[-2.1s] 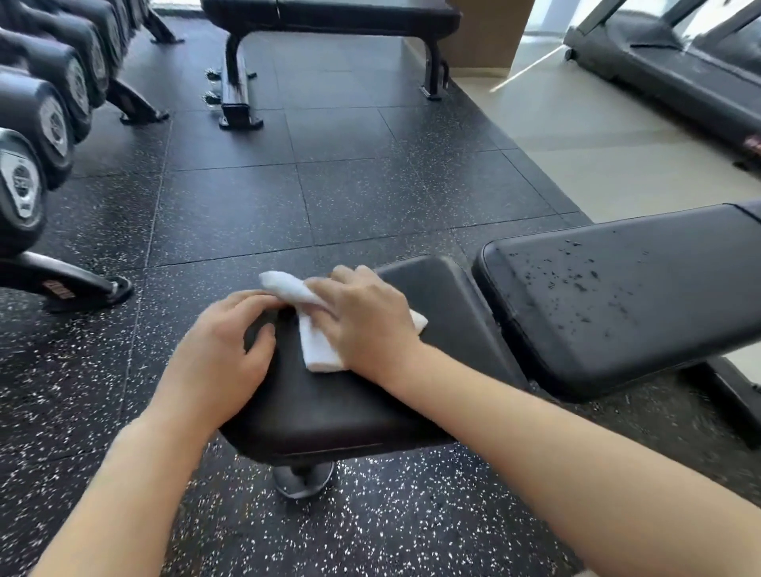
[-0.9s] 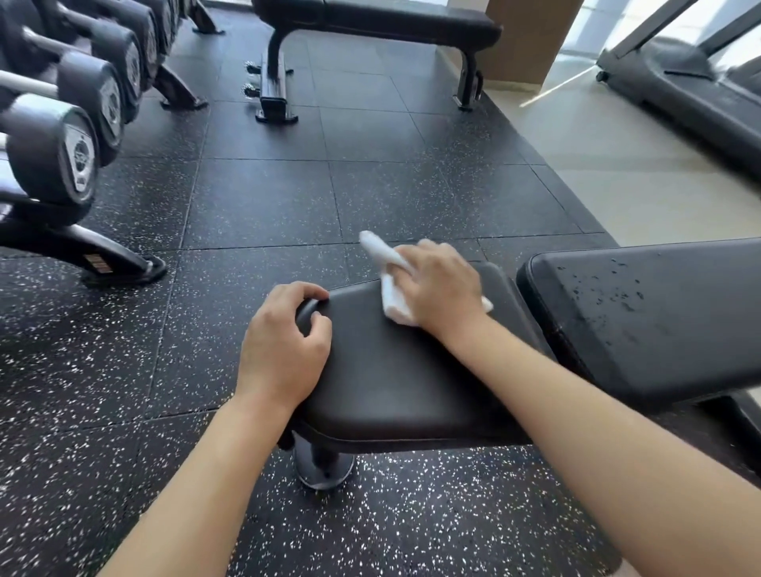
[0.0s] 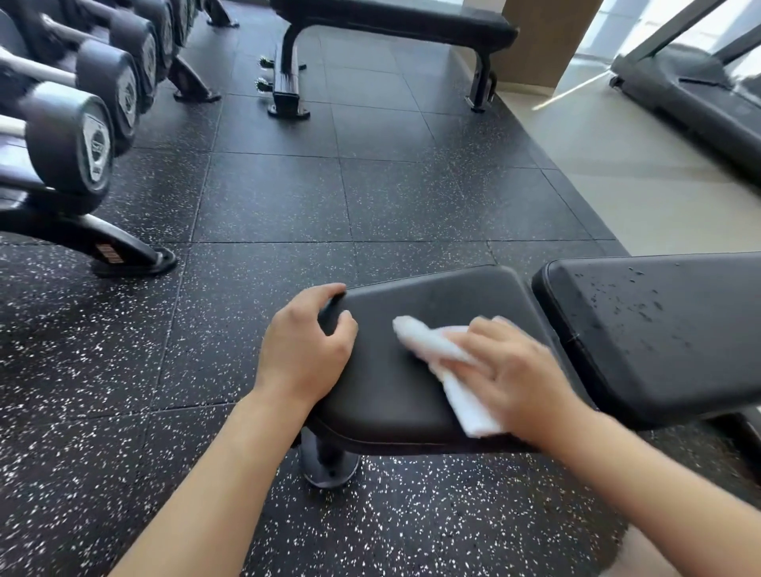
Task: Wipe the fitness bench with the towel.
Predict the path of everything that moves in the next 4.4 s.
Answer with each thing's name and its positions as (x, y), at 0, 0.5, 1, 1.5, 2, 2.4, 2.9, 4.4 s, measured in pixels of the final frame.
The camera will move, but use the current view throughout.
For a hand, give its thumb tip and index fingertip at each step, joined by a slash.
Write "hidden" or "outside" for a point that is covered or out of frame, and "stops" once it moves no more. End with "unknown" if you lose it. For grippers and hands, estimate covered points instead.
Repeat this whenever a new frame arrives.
white towel: (455, 369) (413, 381) (403, 363) (445, 312) (449, 301) (447, 314) (406, 361) (513, 287)
left hand: (345, 313)/(342, 284) (343, 313)/(343, 285) (345, 316)/(345, 287) (343, 317)/(347, 289) (340, 319)/(345, 290) (338, 320)/(348, 292) (340, 320)/(348, 291) (430, 345)/(434, 317)
right hand: (448, 358)/(440, 338) (412, 378)/(406, 366) (393, 359)/(389, 345) (441, 301)/(439, 294) (447, 281)/(443, 272) (441, 296)/(438, 291) (404, 349)/(395, 337) (507, 274)/(503, 279)

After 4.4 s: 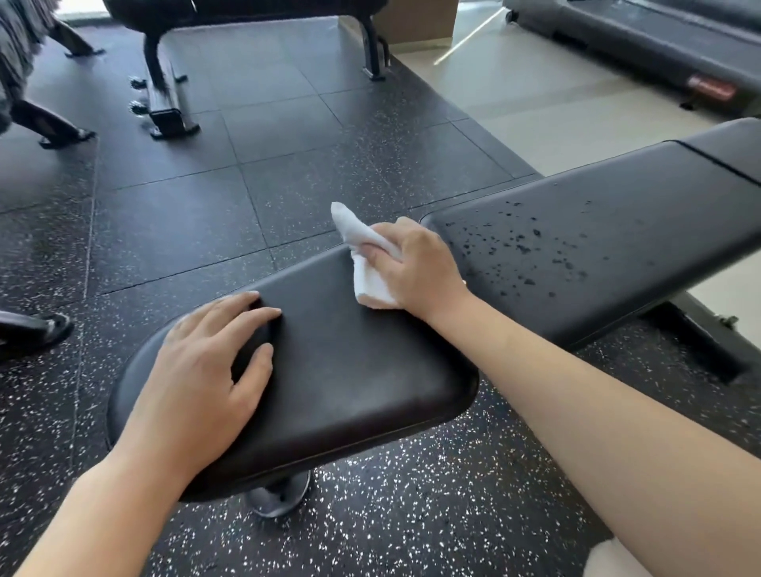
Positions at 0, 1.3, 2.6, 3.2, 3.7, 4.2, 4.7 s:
white towel: (372, 257) (291, 277) (340, 255) (316, 268) (309, 256) (313, 255) (299, 258)
left hand: (268, 351)/(279, 316) (202, 350)/(202, 306) (193, 338)/(190, 300) (193, 340)/(188, 301) (192, 339)/(185, 301) (191, 340)/(185, 300) (194, 344)/(193, 305)
right hand: (358, 245)/(362, 250) (279, 261)/(291, 267) (326, 255)/(324, 231) (302, 255)/(314, 256) (300, 243)/(309, 244) (306, 254)/(288, 233) (290, 250)/(307, 258)

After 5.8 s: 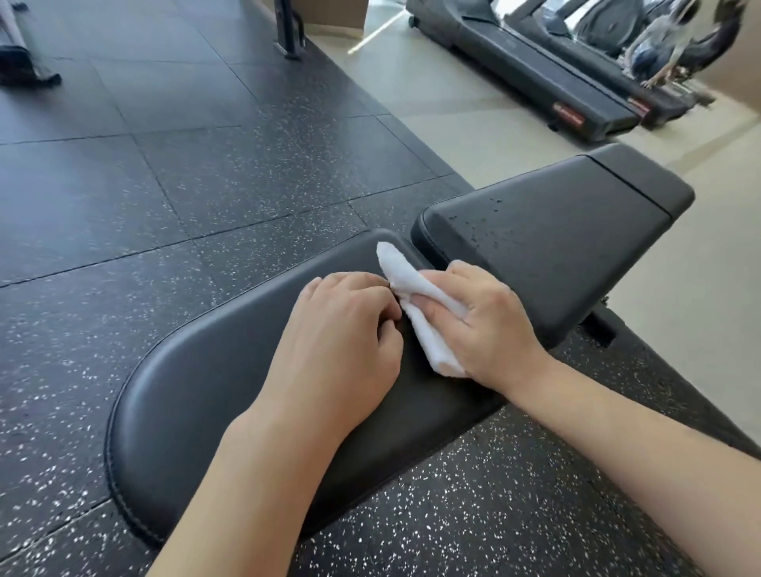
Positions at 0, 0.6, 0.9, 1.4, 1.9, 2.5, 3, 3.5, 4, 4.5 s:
white towel: (423, 308) (317, 231) (317, 230) (323, 251) (344, 277) (418, 312) (464, 336) (536, 317) (418, 233) (531, 336)
left hand: (381, 327)/(397, 326) (341, 333)/(357, 324) (347, 326)/(363, 322) (307, 330)/(307, 317) (344, 333)/(319, 309) (358, 280)/(351, 263) (348, 270)/(352, 247) (399, 253)/(406, 233) (401, 250)/(393, 213) (432, 250)/(438, 221)
right hand: (418, 295)/(409, 284) (302, 227)/(331, 235) (306, 231)/(328, 233) (316, 231)/(328, 245) (334, 250)/(335, 251) (409, 294)/(418, 295) (463, 324)/(447, 322) (536, 310)/(525, 306) (410, 209)/(412, 212) (525, 328)/(519, 326)

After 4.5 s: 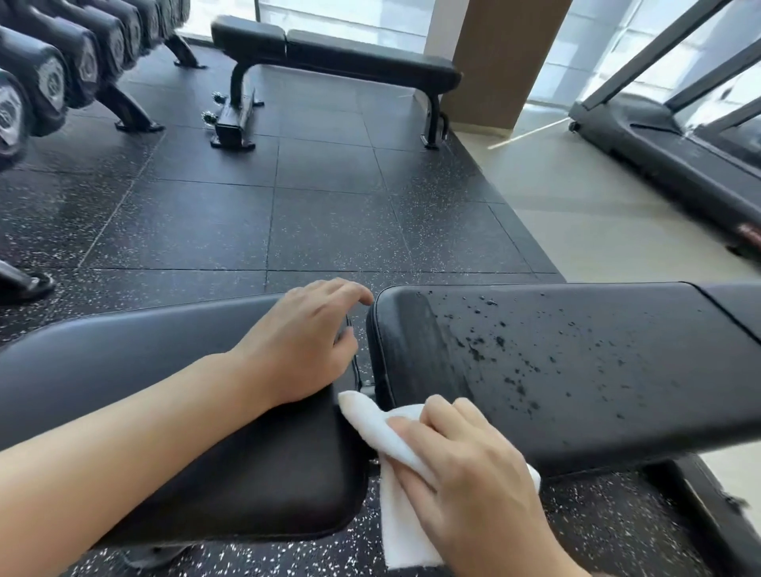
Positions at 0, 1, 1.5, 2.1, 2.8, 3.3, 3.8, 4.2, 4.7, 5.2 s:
white towel: (405, 470) (401, 349) (407, 385) (403, 283) (377, 392) (428, 492) (431, 412) (441, 366) (533, 388) (469, 408)
left hand: (345, 325)/(369, 299) (328, 314)/(352, 298) (336, 314)/(349, 311) (339, 315)/(351, 311) (320, 298)/(343, 301) (323, 304)/(342, 309) (347, 306)/(365, 304) (395, 310)/(405, 293) (429, 336)/(431, 292) (424, 329)/(433, 296)
right hand: (398, 456)/(400, 451) (392, 324)/(394, 320) (403, 359)/(419, 368) (402, 268)/(419, 276) (367, 383)/(371, 372) (423, 472)/(407, 457) (436, 397)/(428, 388) (443, 350)/(444, 349) (543, 376)/(545, 385) (472, 387)/(477, 394)

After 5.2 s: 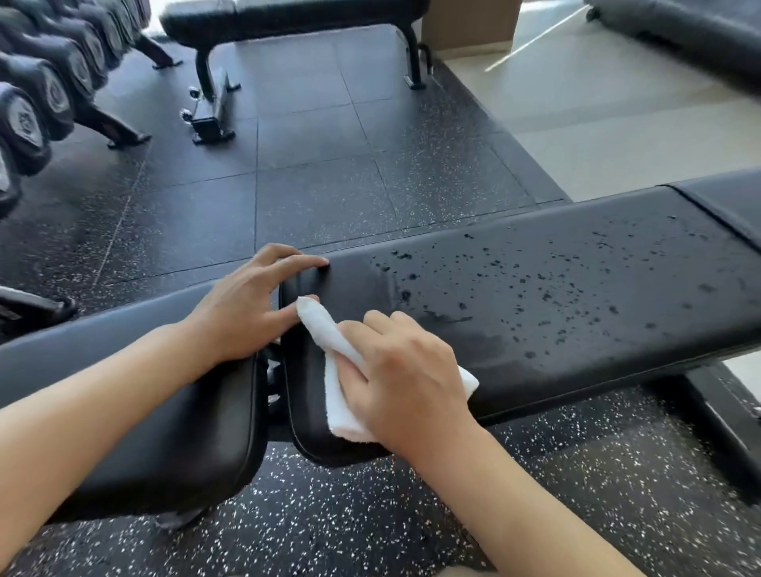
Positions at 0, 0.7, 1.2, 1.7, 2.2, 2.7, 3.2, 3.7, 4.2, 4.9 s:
white towel: (346, 371) (366, 270) (356, 330) (372, 232) (386, 245) (396, 366) (372, 303) (404, 257) (409, 274) (384, 349)
left hand: (315, 298)/(328, 262) (334, 257)/(345, 244) (322, 267)/(327, 252) (329, 273)/(334, 253) (319, 275)/(326, 257) (330, 281)/(338, 252) (328, 271)/(344, 248) (334, 275)/(352, 261) (343, 284)/(356, 259) (339, 279)/(355, 258)
right hand: (347, 350)/(358, 356) (360, 260)/(373, 259) (350, 314)/(368, 309) (368, 215)/(388, 227) (378, 240)/(388, 229) (384, 349)/(395, 345) (368, 293)/(386, 294) (397, 246)/(406, 240) (403, 261)/(401, 248) (378, 335)/(389, 329)

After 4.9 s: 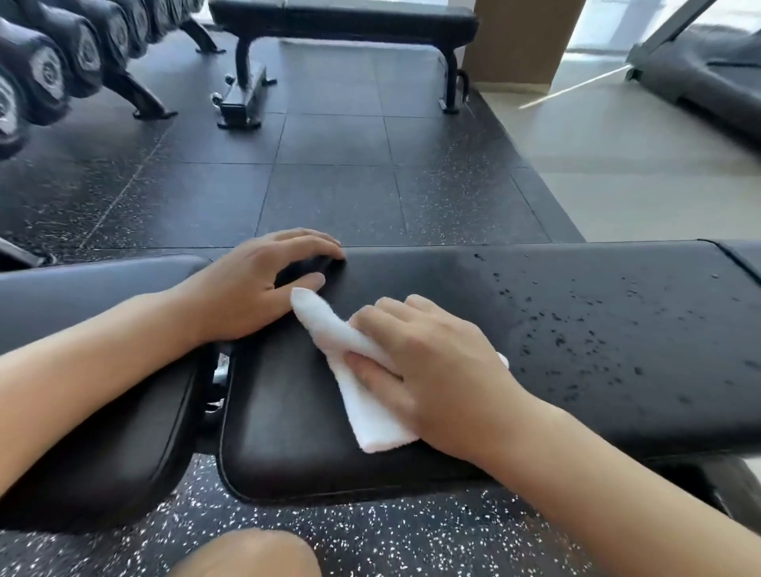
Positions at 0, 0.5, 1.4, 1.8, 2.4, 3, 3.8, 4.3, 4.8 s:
white towel: (356, 370) (399, 318) (336, 337) (350, 345) (444, 430) (498, 315) (445, 262) (457, 297) (506, 328)
left hand: (322, 278)/(345, 258) (322, 278)/(343, 259) (319, 279)/(342, 260) (309, 279)/(335, 256) (436, 298)/(463, 285) (421, 290)/(445, 273) (403, 274)/(416, 260) (401, 272)/(417, 258) (420, 287)/(440, 268)
right hand: (351, 352)/(367, 347) (388, 300)/(413, 302) (329, 328)/(306, 268) (334, 328)/(341, 313) (435, 402)/(457, 412) (498, 299)/(493, 272) (445, 251)/(445, 235) (454, 285)/(469, 279) (495, 322)/(520, 325)

